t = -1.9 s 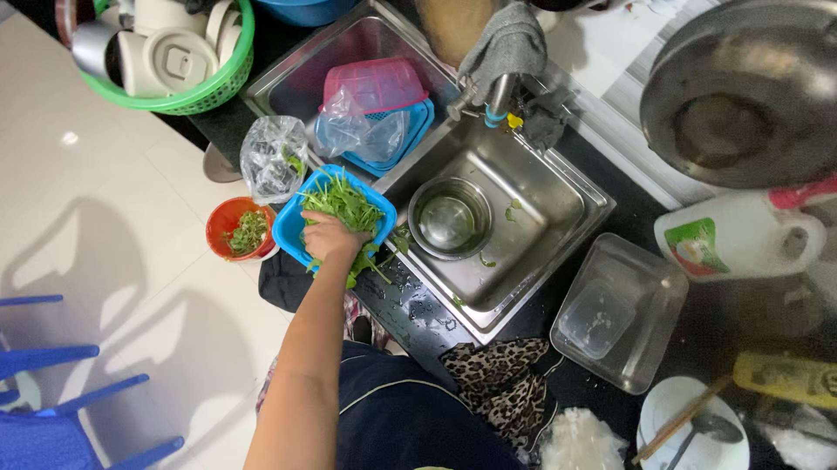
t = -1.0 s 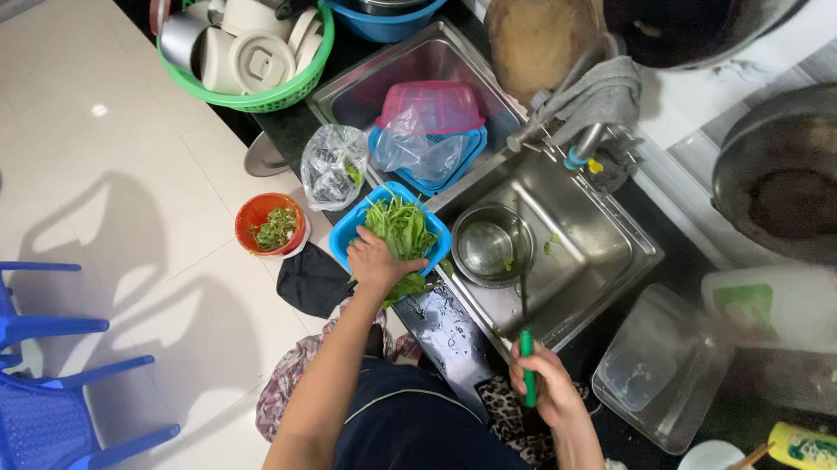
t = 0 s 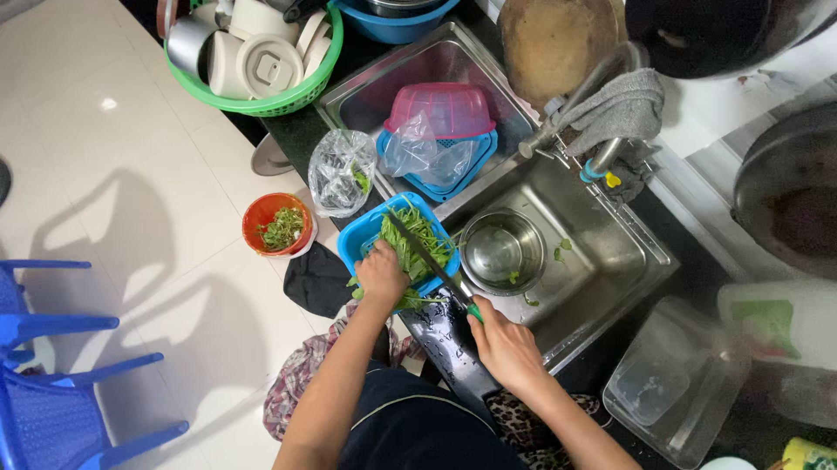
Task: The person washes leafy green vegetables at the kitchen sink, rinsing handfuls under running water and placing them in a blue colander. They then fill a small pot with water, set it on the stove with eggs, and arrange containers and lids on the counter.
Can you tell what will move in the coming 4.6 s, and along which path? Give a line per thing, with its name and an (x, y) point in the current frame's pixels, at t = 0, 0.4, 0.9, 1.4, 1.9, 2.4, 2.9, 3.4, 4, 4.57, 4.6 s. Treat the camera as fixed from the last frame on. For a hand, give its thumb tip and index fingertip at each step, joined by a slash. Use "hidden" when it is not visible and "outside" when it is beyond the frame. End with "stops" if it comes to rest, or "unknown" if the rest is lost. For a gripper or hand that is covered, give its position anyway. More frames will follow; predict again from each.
bunch of leafy greens: (408, 251) (407, 253) (407, 254) (407, 255) (400, 260) (387, 258) (402, 257) (398, 255) stops
green-handled knife: (438, 272) (428, 281) (423, 283) (415, 284) (432, 302) (450, 295) (440, 283) (434, 289) (455, 324) stops
left hand: (398, 274)/(380, 250) (393, 276)/(379, 255) (392, 276)/(378, 256) (396, 281)/(374, 254) (399, 277)/(372, 247) (384, 254)/(363, 228) (413, 274)/(372, 203) (410, 290)/(351, 246) (397, 279)/(367, 235) (389, 285)/(379, 276) (388, 286)/(378, 278)
right hand: (474, 321)/(481, 301) (459, 326)/(474, 318) (450, 328)/(463, 317) (450, 328)/(454, 316) (458, 335)/(454, 317) (470, 342)/(482, 333) (470, 345)/(482, 333) (459, 343)/(471, 330) (463, 347)/(473, 339) (463, 354)/(473, 339) (463, 356)/(472, 342)

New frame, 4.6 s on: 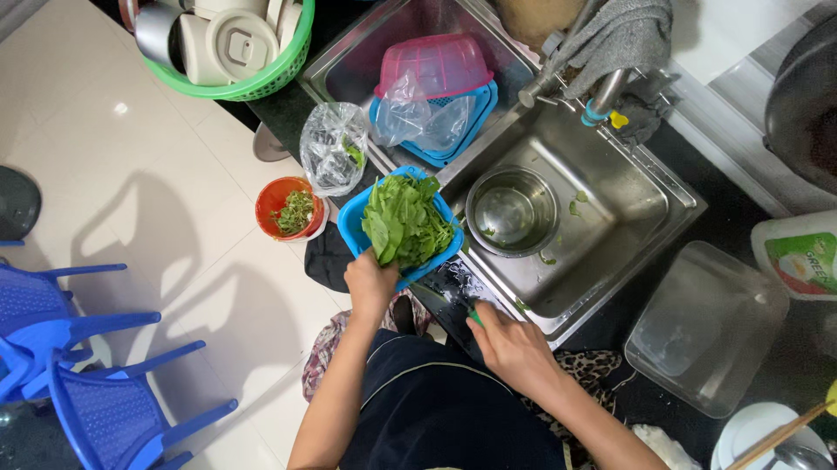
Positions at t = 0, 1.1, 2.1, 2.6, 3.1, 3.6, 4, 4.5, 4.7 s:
green-handled knife: (460, 298) (471, 290) (534, 251) (538, 241) (542, 241) (550, 238) (571, 266) (635, 337) outside
left hand: (394, 260)/(383, 253) (378, 258)/(377, 244) (401, 267)/(367, 254) (512, 195)/(509, 198) (520, 202)/(511, 210) (530, 204)/(527, 222) (498, 210)/(490, 210) (508, 229)/(510, 214) (517, 215)/(500, 208)
right hand: (471, 324)/(479, 309) (509, 346)/(519, 333) (524, 266)/(527, 260) (540, 270)/(540, 260) (549, 267)/(550, 259) (561, 281)/(555, 248) (581, 307)/(584, 286) (620, 372)/(636, 370) outside

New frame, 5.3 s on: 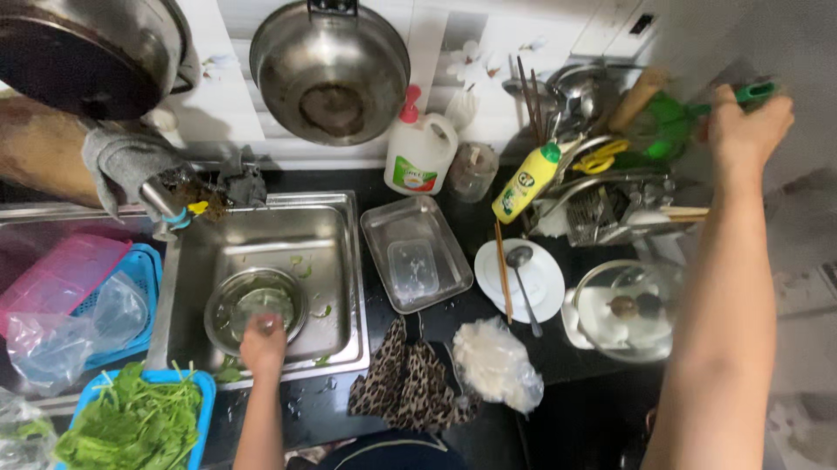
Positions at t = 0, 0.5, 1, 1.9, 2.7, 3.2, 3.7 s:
green-handled knife: (726, 99) (663, 106) hidden hidden hidden hidden hidden
small glass lid with black knob: outside outside outside outside outside outside (565, 388)
leopard-print cloth: (408, 381) (408, 381) (408, 381) (408, 365) (399, 363) (388, 358) (388, 358)
plastic bag of white food: (497, 363) (497, 363) (497, 363) (497, 363) (497, 363) (497, 355) (486, 337)
left hand: (278, 314)/(266, 310) (273, 338)/(256, 326) (273, 321)/(253, 294) (410, 381)/(407, 353) (402, 406)/(384, 358) (510, 406)/(537, 373) (470, 308)/(477, 296)
right hand: (724, 88)/(753, 91) (649, 87)/(651, 110) (597, 245)/(588, 237) outside outside (687, 469)/(722, 460) (558, 389)/(583, 371)

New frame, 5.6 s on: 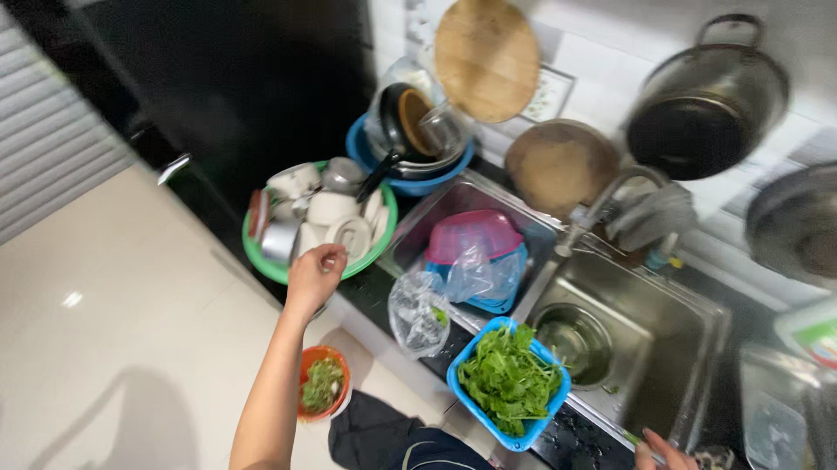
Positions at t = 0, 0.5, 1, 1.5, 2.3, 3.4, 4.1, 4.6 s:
left hand: (342, 259)/(340, 251) (425, 297)/(424, 284) (430, 330)/(433, 322) (459, 356)/(463, 348) outside outside outside outside
right hand: (639, 437)/(651, 425) (671, 327)/(680, 296) outside outside outside outside outside outside

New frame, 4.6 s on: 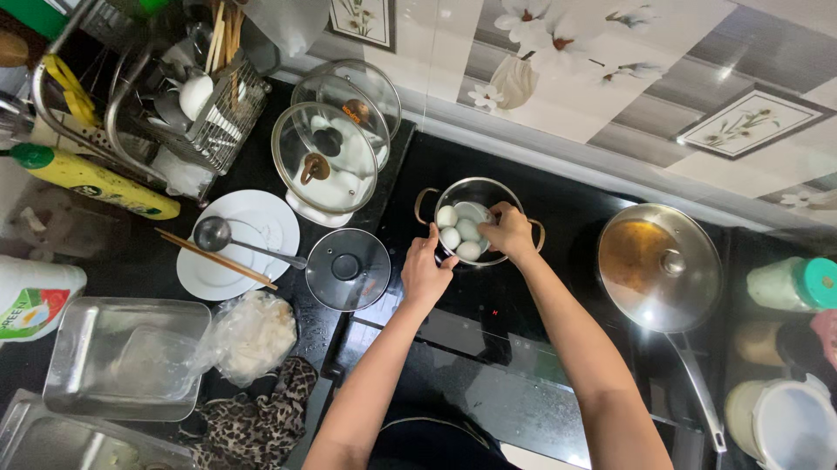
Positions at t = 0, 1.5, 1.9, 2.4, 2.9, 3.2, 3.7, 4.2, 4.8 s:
small white bowl: (471, 222) (469, 230) (471, 225) (476, 222) (456, 245) (413, 284) (449, 341) (599, 391) (624, 392)
white eggs: (459, 232) (463, 236) (466, 231) (479, 219) (459, 248) (415, 287) (448, 341) (599, 394) (625, 393)
left hand: (455, 260)/(433, 224) (456, 261)/(445, 213) (462, 248)/(454, 208) (482, 228)/(472, 191) (430, 219)/(419, 197) (376, 261)/(380, 245) (385, 302)/(395, 287) (432, 323)/(434, 309) (470, 325)/(473, 305)
right hand: (483, 226)/(491, 214) (486, 226)/(483, 214) (492, 223)/(488, 211) (494, 230)/(481, 220) (479, 253)/(469, 241) (444, 291)/(432, 277) (465, 351)/(455, 333) (592, 410)/(593, 395) (616, 406)/(616, 403)

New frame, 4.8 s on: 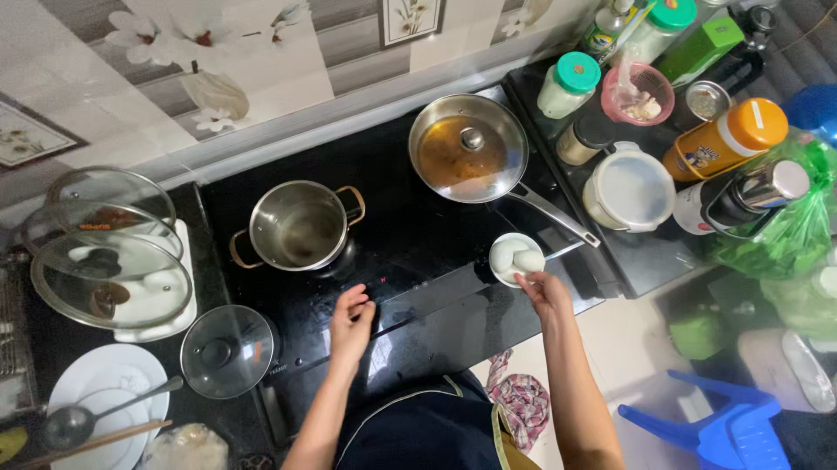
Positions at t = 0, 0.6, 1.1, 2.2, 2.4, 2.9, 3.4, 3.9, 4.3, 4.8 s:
small two-handled steel pot: (298, 227) (298, 227) (308, 230) outside outside outside outside outside outside outside
left hand: (373, 306)/(365, 289) (239, 258)/(207, 247) (276, 264)/(268, 266) outside outside outside outside outside outside outside
right hand: (528, 272)/(528, 268) (541, 266)/(535, 264) (389, 211)/(393, 193) outside outside outside outside outside outside outside

